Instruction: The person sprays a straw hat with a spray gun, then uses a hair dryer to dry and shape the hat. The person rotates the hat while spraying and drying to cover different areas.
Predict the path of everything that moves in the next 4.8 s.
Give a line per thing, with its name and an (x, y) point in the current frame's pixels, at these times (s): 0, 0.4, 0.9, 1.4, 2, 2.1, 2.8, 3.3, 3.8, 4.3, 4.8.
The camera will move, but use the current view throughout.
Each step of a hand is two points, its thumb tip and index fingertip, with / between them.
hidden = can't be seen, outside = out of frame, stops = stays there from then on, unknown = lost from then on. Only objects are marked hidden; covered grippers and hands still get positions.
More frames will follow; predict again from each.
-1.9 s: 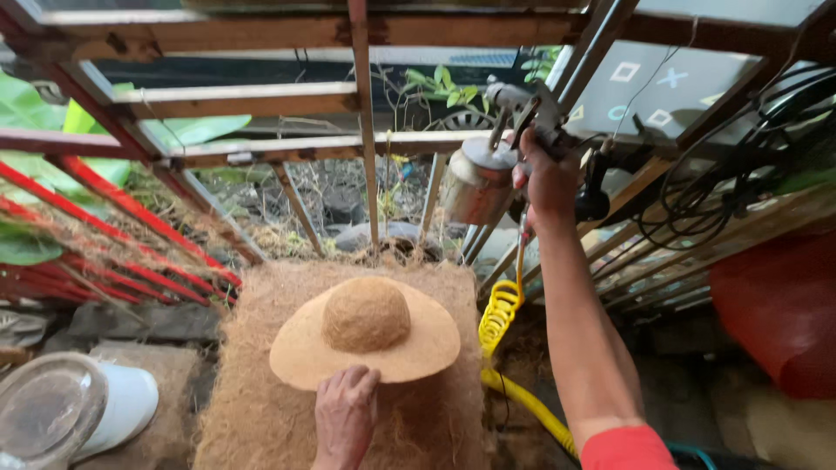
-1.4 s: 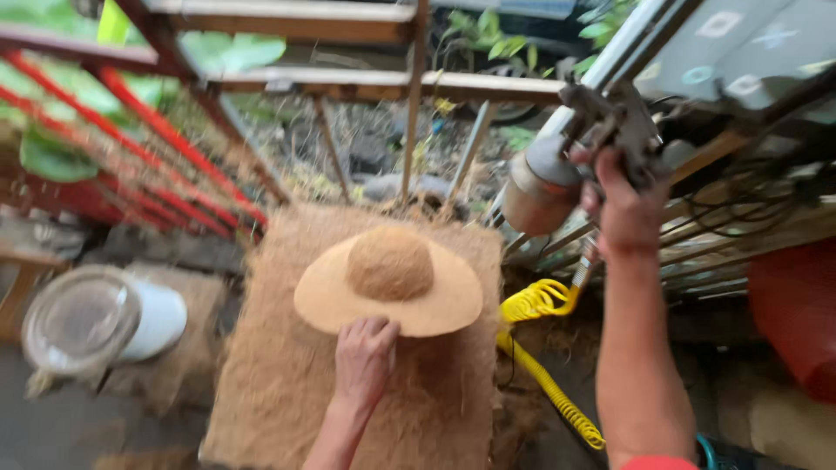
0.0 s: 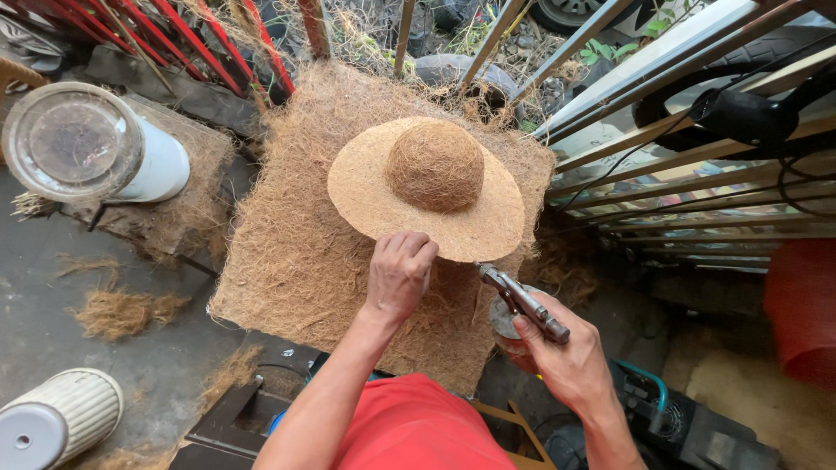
metal spray gun with canister: (521, 313) (523, 283) (526, 251) (515, 276) (512, 285) (517, 274) (534, 234) (529, 233) (528, 238) (537, 227) (530, 237)
left hand: (425, 246)/(430, 250) (413, 244)/(419, 245) (414, 235)/(422, 242) (417, 232)/(427, 228) (416, 233)/(428, 229) (417, 236)/(427, 232) (438, 244)/(438, 245) (460, 252)/(461, 253) (465, 256)/(465, 254) (484, 284)/(478, 286) (478, 278)/(474, 277)
right hand: (516, 321)/(516, 292) (519, 292)/(524, 266) (523, 253)/(530, 233) (511, 287)/(513, 261) (506, 295)/(508, 278) (508, 281)/(509, 263) (528, 231)/(539, 215) (521, 233)/(534, 219) (515, 238)/(527, 221) (530, 232)/(541, 220) (520, 240)/(532, 226)

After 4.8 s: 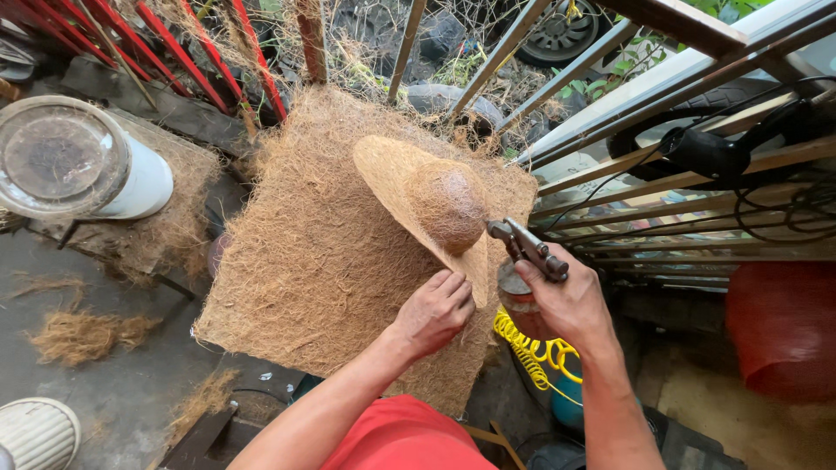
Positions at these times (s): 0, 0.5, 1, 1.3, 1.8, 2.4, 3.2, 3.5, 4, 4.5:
wide-brimmed straw hat: (431, 213) (410, 220) (410, 220) (401, 232) (407, 230) (425, 221) (434, 223) (414, 222) (399, 229) (393, 227)
metal spray gun with canister: (524, 261) (522, 274) (513, 274) (513, 282) (508, 302) (500, 313) (521, 296) (535, 293) (503, 314) (507, 320)
left hand: (473, 300)/(469, 299) (413, 284)/(414, 285) (417, 287)/(414, 290) (349, 273)/(322, 256) (363, 272)/(342, 247) (391, 263)/(378, 238) (386, 281)/(387, 259) (372, 275)/(360, 246) (347, 261)/(324, 241) (320, 259)/(305, 246)
right hand: (515, 265)/(525, 250) (513, 275)/(522, 260) (506, 277)/(514, 262) (512, 283)/(518, 269) (505, 305)/(510, 287) (494, 323)/(497, 304) (516, 300)/(524, 284) (534, 291)/(539, 280) (491, 323)/(500, 307) (494, 324)/(502, 308)

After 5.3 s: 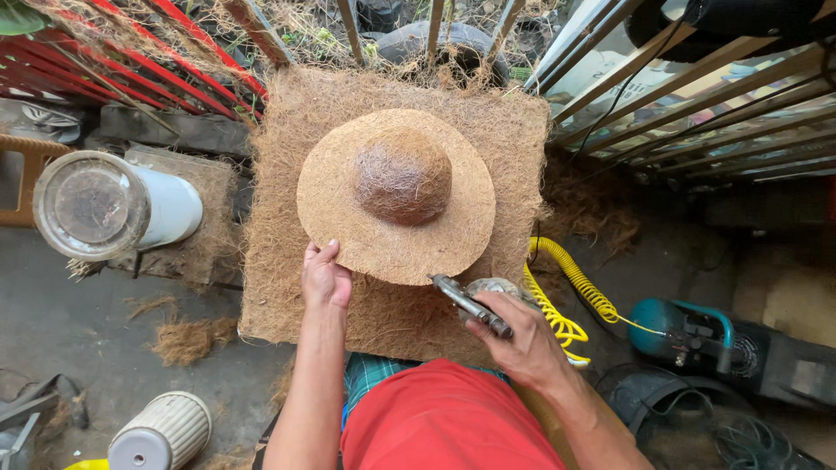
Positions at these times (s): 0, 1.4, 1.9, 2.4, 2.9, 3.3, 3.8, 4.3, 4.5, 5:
wide-brimmed straw hat: (397, 193) (410, 187) (414, 189) (403, 198) (398, 201) (398, 201) (398, 201) (399, 200) (399, 197) (410, 188)
metal spray gun with canister: (478, 304) (513, 270) (515, 267) (503, 274) (519, 266) (539, 282) (534, 292) (526, 305) (527, 310) (501, 290)
left hand: (342, 247)/(313, 242) (375, 256)/(373, 232) (376, 256)/(375, 233) (348, 268)/(338, 242) (349, 267)/(304, 244) (402, 300)/(377, 274) (380, 237)/(358, 208) (442, 216)/(410, 157) (433, 212)/(402, 156) (397, 180)/(343, 137)
right hand: (470, 325)/(473, 299) (510, 276)/(517, 252) (509, 274)/(520, 249) (488, 287)/(499, 265) (511, 269)/(520, 250) (538, 285)/(548, 269) (534, 289)/(540, 278) (526, 311)/(530, 291) (526, 318)/(532, 295) (497, 310)/(507, 286)

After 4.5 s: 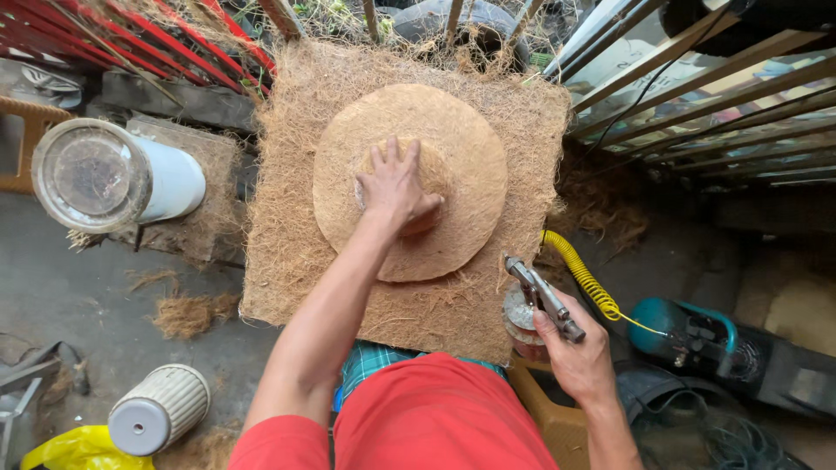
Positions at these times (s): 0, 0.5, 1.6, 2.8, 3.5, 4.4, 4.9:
wide-brimmed straw hat: (409, 183) (422, 174) (415, 170) (397, 157) (397, 150) (403, 164) (398, 162)
metal spray gun with canister: (537, 307) (513, 286) (518, 286) (559, 258) (542, 266) (538, 254) (533, 267)
left hand: (444, 200)/(414, 139) (410, 166)/(354, 116) (413, 180)/(358, 123) (408, 245)/(430, 180) (403, 242)/(435, 197) (379, 252)/(443, 226) (388, 253)/(434, 207)
right hand: (536, 315)/(543, 291) (508, 306)/(519, 282) (514, 304)/(520, 278) (558, 264)/(570, 247) (529, 276)/(544, 253) (524, 266)/(542, 244) (522, 282)/(530, 263)

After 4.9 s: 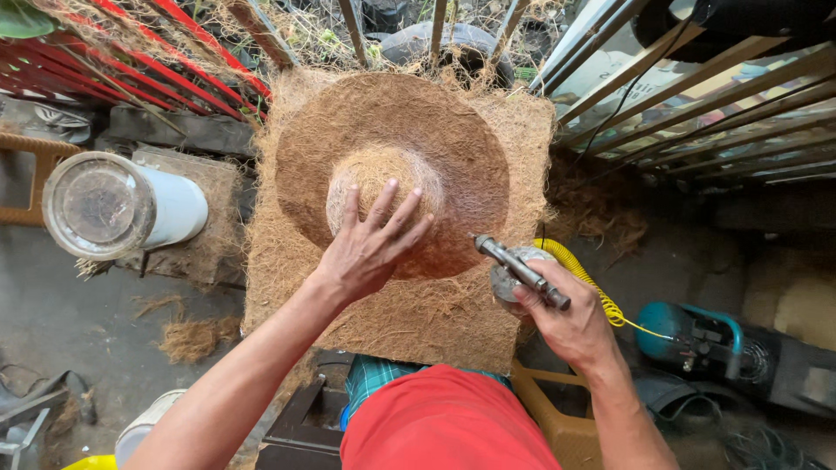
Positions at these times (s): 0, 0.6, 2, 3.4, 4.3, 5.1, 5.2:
wide-brimmed straw hat: (389, 179) (396, 219) (410, 196) (409, 198) (420, 177) (418, 208) (418, 208)
metal spray gun with canister: (520, 274) (526, 282) (523, 289) (523, 285) (523, 295) (538, 300) (541, 299)
left hand: (383, 267)/(424, 221) (402, 270)/(434, 236) (421, 268)/(405, 202) (423, 241)/(378, 177) (434, 201)/(375, 145) (429, 253)/(431, 180) (436, 246)/(389, 181)
right hand: (510, 289)/(517, 270) (520, 283)/(527, 263) (520, 313)/(522, 285) (513, 303)/(518, 280) (515, 312)/(521, 293) (541, 314)/(546, 289) (542, 309)/(546, 286)

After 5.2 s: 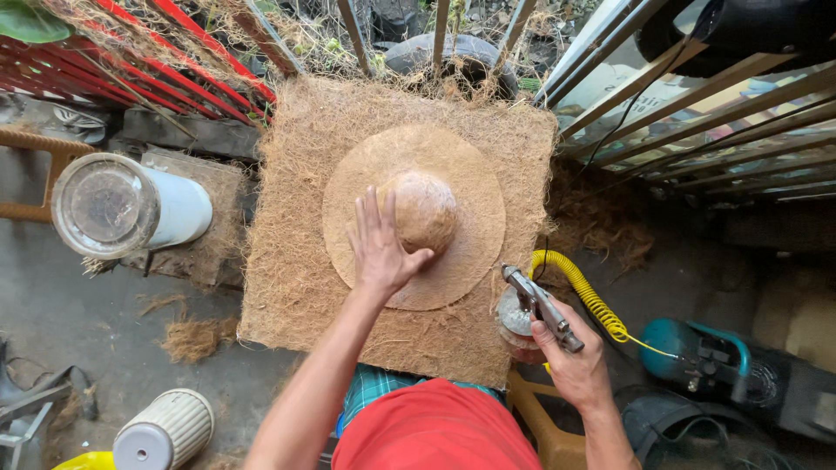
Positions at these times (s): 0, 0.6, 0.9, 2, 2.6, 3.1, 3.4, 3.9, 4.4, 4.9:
wide-brimmed straw hat: (414, 217) (413, 214) (414, 201) (417, 196) (405, 177) (426, 184) (432, 190) (423, 181) (403, 180) (406, 204)
metal spray gun with canister: (534, 313) (527, 318) (518, 304) (517, 305) (527, 295) (544, 289) (567, 273) (562, 269) (555, 273) (533, 310)
left hand: (432, 256)/(386, 190) (443, 248)/(375, 200) (443, 254)/(380, 194) (440, 262)/(382, 198) (410, 269)/(421, 218) (416, 267)/(446, 240) (408, 264)/(451, 251) (412, 264)/(445, 241) (410, 273)/(427, 216) (430, 260)/(388, 182)
right hand: (535, 324)/(540, 301) (527, 335)/(532, 309) (513, 328)/(521, 301) (512, 328)/(517, 300) (519, 320)/(530, 291) (538, 310)/(545, 284) (559, 292)/(564, 268) (549, 280)/(561, 260) (554, 293)/(562, 263) (530, 320)/(539, 296)

